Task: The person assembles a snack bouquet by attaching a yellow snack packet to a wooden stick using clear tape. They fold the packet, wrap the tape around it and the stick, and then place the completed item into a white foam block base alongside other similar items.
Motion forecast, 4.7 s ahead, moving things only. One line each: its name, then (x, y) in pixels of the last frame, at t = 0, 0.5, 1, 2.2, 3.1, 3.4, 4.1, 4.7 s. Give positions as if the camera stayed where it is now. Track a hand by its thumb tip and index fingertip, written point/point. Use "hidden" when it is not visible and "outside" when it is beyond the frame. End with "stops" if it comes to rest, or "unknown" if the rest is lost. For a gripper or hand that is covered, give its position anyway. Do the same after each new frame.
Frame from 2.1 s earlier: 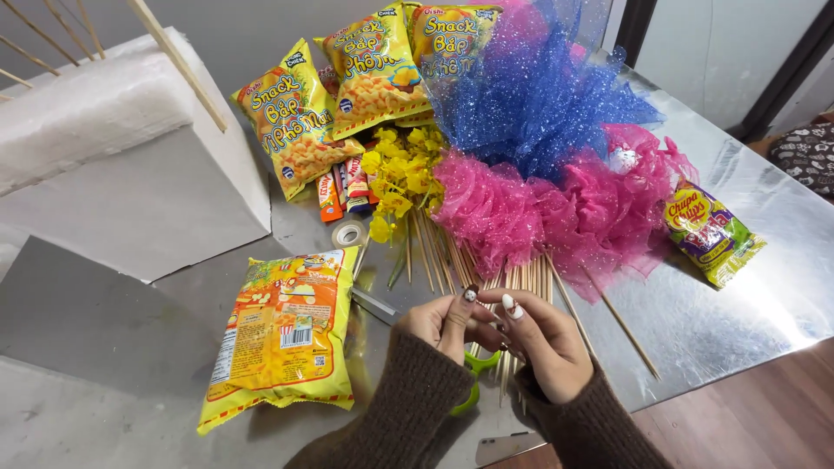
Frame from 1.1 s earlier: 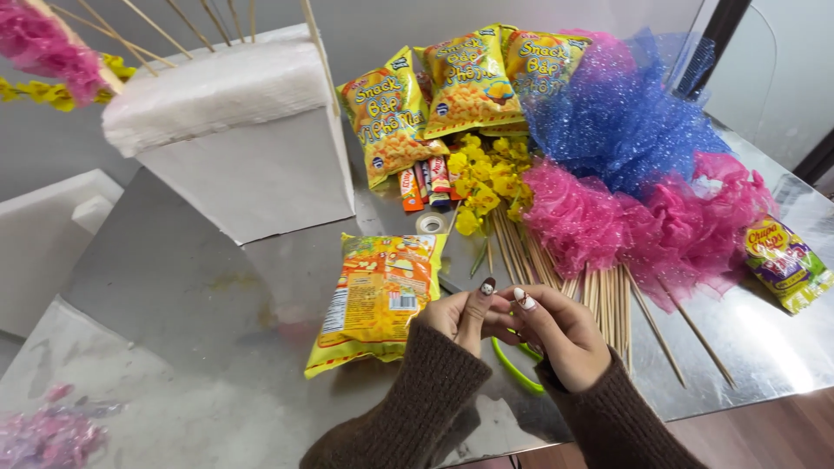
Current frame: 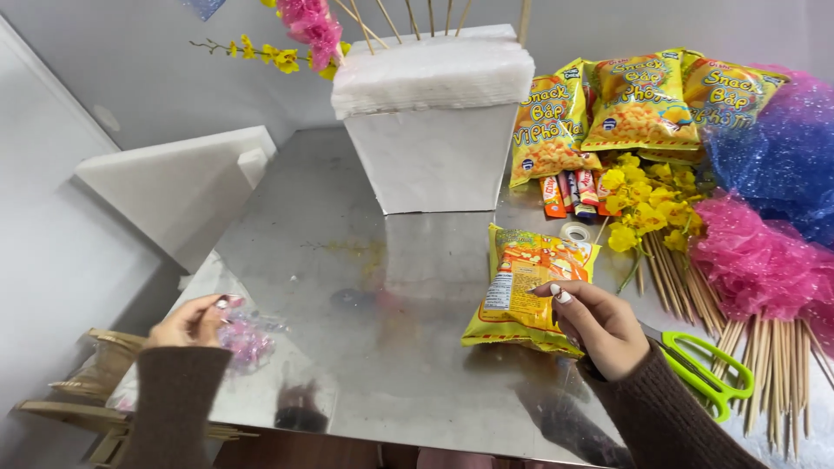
yellow snack packet: (530, 289) (530, 289) (530, 289) (542, 289) (546, 289) (543, 293) (552, 297) (548, 297)
left hand: (219, 319)/(222, 304) (203, 333)/(197, 311) (279, 279)/(280, 288) (557, 262)/(520, 266) (544, 302)/(546, 286) (533, 289)/(529, 287) (529, 273)/(524, 278) (510, 269)/(503, 273)
right hand: (560, 297)/(537, 293) (567, 297)/(543, 294) (624, 277)/(600, 274) (627, 239)/(610, 243) (614, 245)/(600, 248) (608, 254)/(593, 256) (573, 269)/(544, 264) (574, 267)/(551, 270)

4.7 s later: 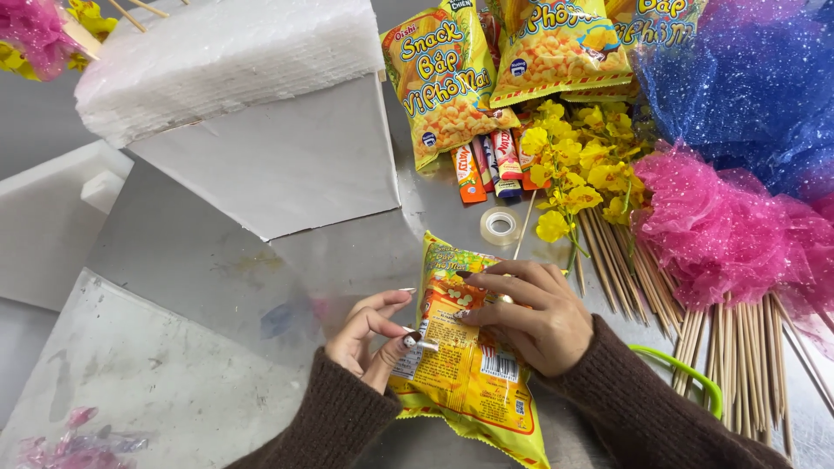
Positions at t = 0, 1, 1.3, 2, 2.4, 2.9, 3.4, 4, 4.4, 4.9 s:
yellow snack packet: (469, 349) (461, 342) (464, 340) (482, 336) stops
left hand: (406, 336)/(398, 342) (277, 307)/(276, 301) (381, 299)/(373, 291) (462, 286)/(460, 311) (444, 307)/(425, 299) (415, 301)/(389, 294) (407, 286)/(413, 295) (399, 289)/(394, 315) (354, 302)/(380, 328) (299, 348)/(299, 335)
right hand: (493, 312)/(463, 318) (498, 307)/(471, 311) (498, 307)/(470, 290) (551, 289)/(524, 272) (587, 250)/(561, 248) (576, 251)/(554, 251) (573, 253)/(552, 253) (572, 254)/(550, 252) (569, 253)/(547, 254) (563, 255)/(544, 254)

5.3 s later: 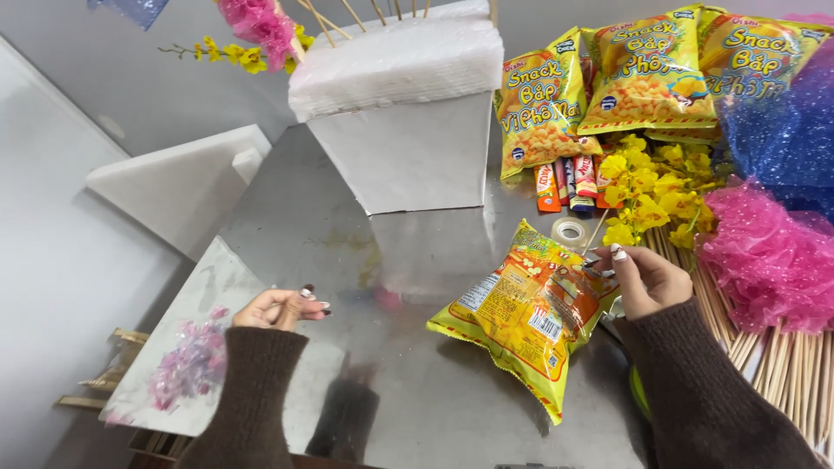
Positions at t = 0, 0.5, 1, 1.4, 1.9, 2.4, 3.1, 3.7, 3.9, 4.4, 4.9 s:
yellow snack packet: (530, 310) (530, 310) (530, 310) (530, 310) (532, 312) (531, 313) (521, 304) (537, 303) (539, 298) (561, 271) (565, 267)
left hand: (305, 293)/(308, 304) (189, 356)/(192, 312) (184, 354)/(184, 335) (268, 300)/(280, 309) (515, 284)/(501, 267) (579, 261)/(538, 254) (528, 278)/(512, 278) (509, 277)/(491, 285) (472, 273)/(467, 278) (525, 298)/(488, 228) (541, 288)/(501, 226)
right hand: (618, 252)/(600, 256) (616, 252)/(597, 256) (617, 253)/(598, 256) (620, 249)/(603, 255) (620, 256)/(623, 254) (601, 268)/(609, 313) (564, 285)/(580, 291) (585, 278)/(585, 283) (590, 273)/(590, 280) (626, 250)/(622, 260) (631, 252)/(624, 265)

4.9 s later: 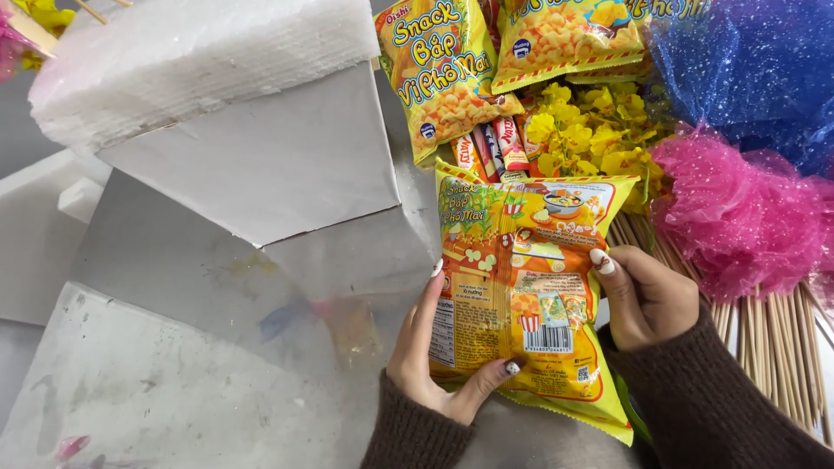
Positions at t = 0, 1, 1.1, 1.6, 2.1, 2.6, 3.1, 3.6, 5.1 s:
yellow snack packet: (524, 289) (490, 282) (485, 279) (485, 278) (489, 279) (488, 278) (489, 285) (486, 289) (484, 290)
left hand: (508, 361)/(434, 276) (510, 347)/(440, 299) (511, 345)/(439, 299) (512, 343)/(438, 298) (512, 346)/(438, 294) (505, 331)/(506, 288) (502, 328)/(509, 293) (502, 329)/(508, 301) (482, 326)/(499, 289)
right hand: (602, 261)/(595, 275) (553, 341)/(554, 255) (549, 334)/(539, 282) (539, 322)/(531, 291) (535, 316)/(526, 295) (538, 316)/(530, 303) (542, 316)/(530, 307) (534, 310)/(528, 304) (527, 330)/(516, 295)

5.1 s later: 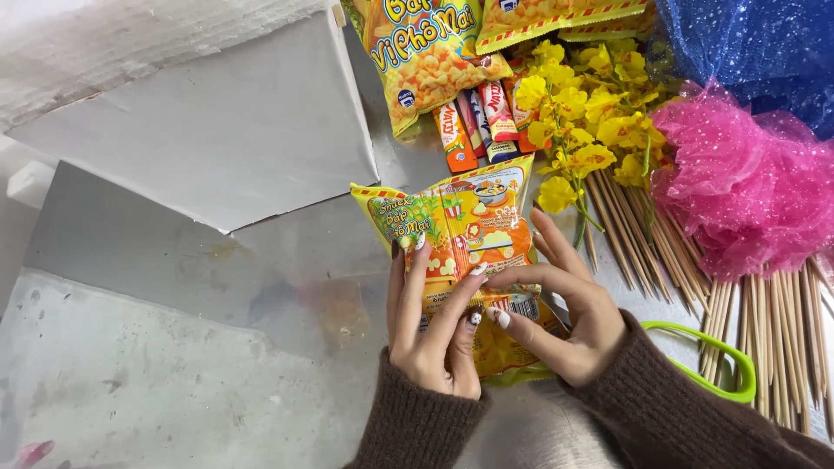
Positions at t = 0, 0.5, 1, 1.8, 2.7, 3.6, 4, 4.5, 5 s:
yellow snack packet: (464, 274) (463, 275) (464, 276) (464, 277) (478, 262) (504, 268) (505, 272) (495, 279) (495, 280)
left hand: (458, 318)/(476, 276) (453, 319)/(477, 279) (462, 322)/(481, 282) (462, 321)/(479, 283) (481, 325)/(496, 293) (506, 352)/(481, 305) (500, 316)/(503, 263) stops
right hand: (508, 319)/(496, 280) (506, 310)/(493, 290) (508, 303)/(498, 291) (507, 306)/(500, 293) (524, 317)/(562, 254) (547, 294)/(552, 283) (547, 297)/(547, 287) (539, 305)/(537, 292) (536, 306)/(536, 296)

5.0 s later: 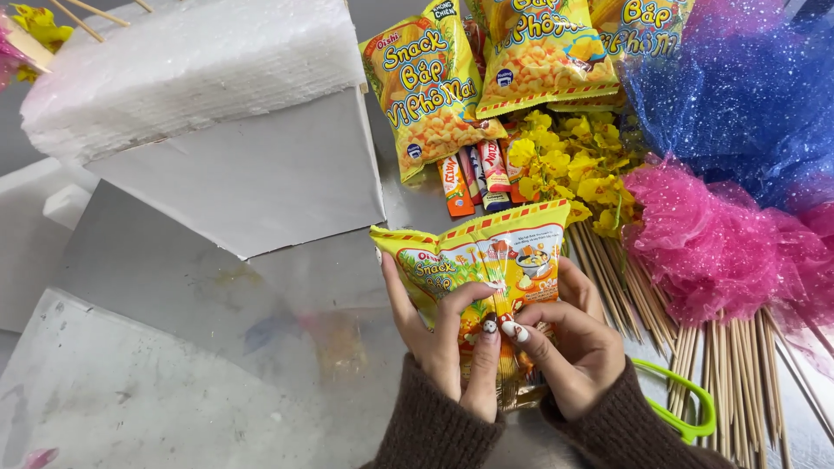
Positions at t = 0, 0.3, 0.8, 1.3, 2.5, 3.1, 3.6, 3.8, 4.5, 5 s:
left hand: (488, 332)/(489, 293) (488, 329)/(492, 293) (490, 336)/(449, 265) (489, 334)/(439, 266) (486, 338)/(440, 268) (484, 337)/(440, 267) (484, 338)/(440, 267) (481, 335)/(440, 267) (472, 329)/(478, 296) (481, 320)/(484, 311)

